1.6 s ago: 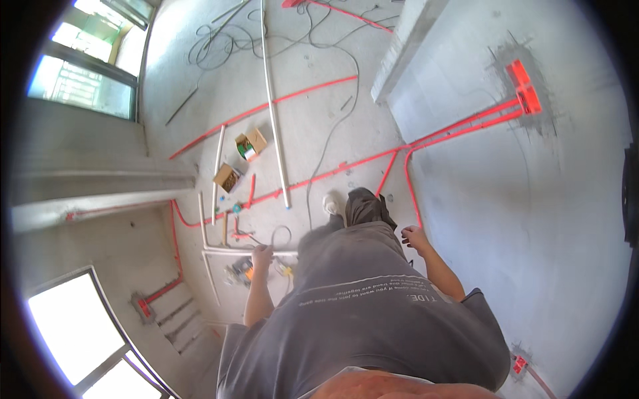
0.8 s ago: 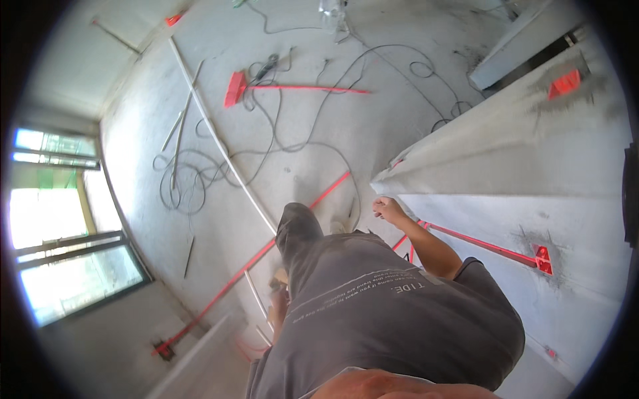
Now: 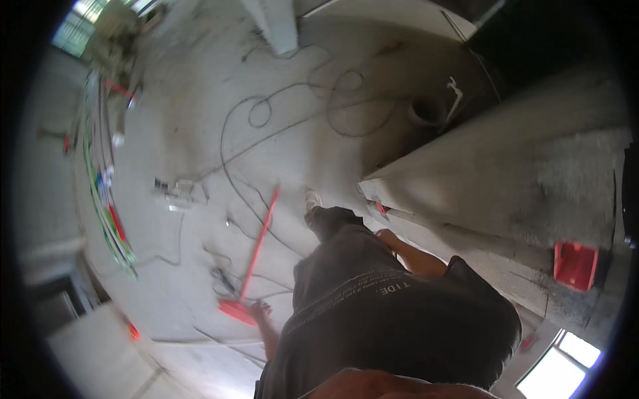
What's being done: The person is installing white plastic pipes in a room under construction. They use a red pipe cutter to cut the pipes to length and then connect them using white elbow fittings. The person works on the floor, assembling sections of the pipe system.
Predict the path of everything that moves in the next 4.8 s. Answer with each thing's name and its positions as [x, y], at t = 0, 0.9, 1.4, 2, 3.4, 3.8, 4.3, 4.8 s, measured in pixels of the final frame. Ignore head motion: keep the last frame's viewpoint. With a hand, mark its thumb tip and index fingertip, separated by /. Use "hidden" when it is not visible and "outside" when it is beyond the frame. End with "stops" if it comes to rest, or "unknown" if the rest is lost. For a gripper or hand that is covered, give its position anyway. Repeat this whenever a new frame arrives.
left hand: [258, 297]/[261, 300] [247, 51]/[245, 54] [285, 21]/[278, 23] outside outside outside outside outside
right hand: [372, 238]/[376, 239] [346, 104]/[343, 108] [367, 60]/[370, 63] [386, 19]/[385, 22] [435, 6]/[431, 7] outside outside outside

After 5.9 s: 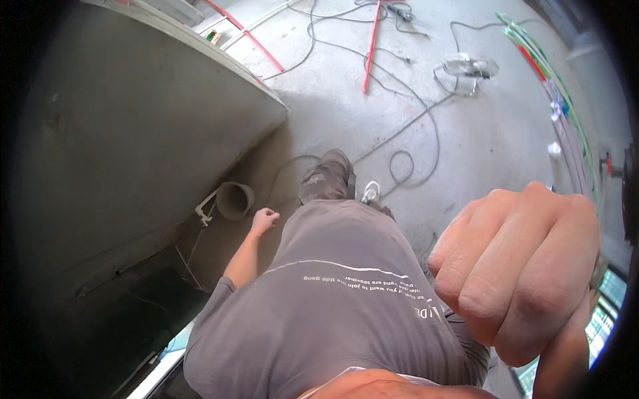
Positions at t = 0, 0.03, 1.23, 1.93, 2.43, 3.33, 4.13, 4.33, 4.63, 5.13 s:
red pipe cutter: hidden hidden [172, 66] [172, 66] [172, 66] [131, 61] [106, 71] [116, 54] [141, 30] [167, 62]
left hand: [279, 216]/[277, 219] [282, 211]/[279, 214] [260, 48]/[264, 54] [190, 68]/[193, 68] [155, 81]/[157, 80] [157, 80]/[158, 80] [117, 63]/[120, 66] [127, 50]/[129, 48] [148, 30]/[152, 31] [215, 8]/[220, 7]
right hand: outside/[519, 347] [579, 353]/[551, 281] unknown

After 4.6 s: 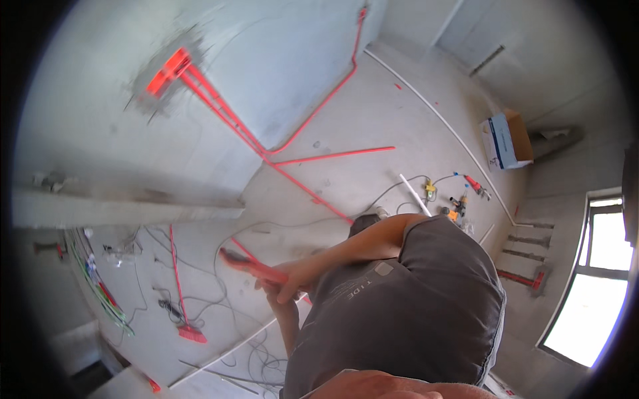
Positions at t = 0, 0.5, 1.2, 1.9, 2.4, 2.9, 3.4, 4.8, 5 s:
red pipe cutter: [254, 268] [268, 212] [313, 234] [341, 313] [310, 289] [279, 269] [229, 271] [163, 152] [176, 126]
left hand: [287, 278]/[286, 275] [250, 306]/[246, 306] [187, 265]/[187, 265] [196, 273]/[194, 271] [195, 284]/[194, 283] [180, 322]/[180, 324] [166, 312]/[166, 312] [118, 117]/[118, 119] [131, 103]/[130, 105]
right hand: [285, 298]/[265, 287] [287, 224]/[289, 215] [310, 252]/[319, 252] [330, 309]/[327, 306] [299, 305]/[307, 306] [274, 288]/[282, 289] [228, 288]/[238, 288] [151, 158]/[151, 165] [163, 141]/[163, 149]

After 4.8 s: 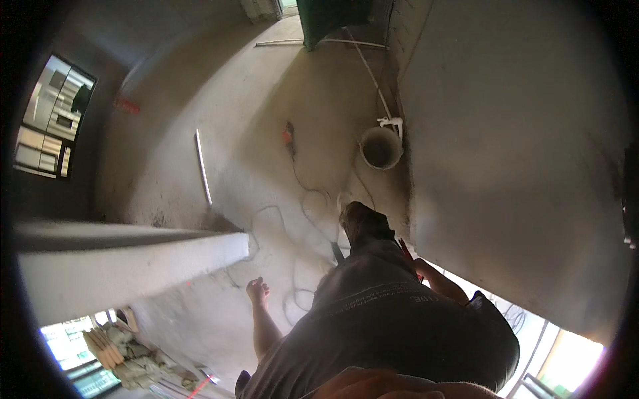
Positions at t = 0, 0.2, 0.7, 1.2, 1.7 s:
red pipe cutter: [405, 250] [404, 212] [392, 115] [385, 85] [374, 53]
left hand: [263, 277]/[263, 280] [266, 244]/[267, 247] [270, 141]/[266, 146] [283, 43]/[280, 46] [316, 31]/[317, 31]
right hand: [403, 267]/[408, 272] [395, 241]/[400, 248] [386, 124]/[390, 128] [376, 87]/[377, 93] [369, 54]/[375, 59]

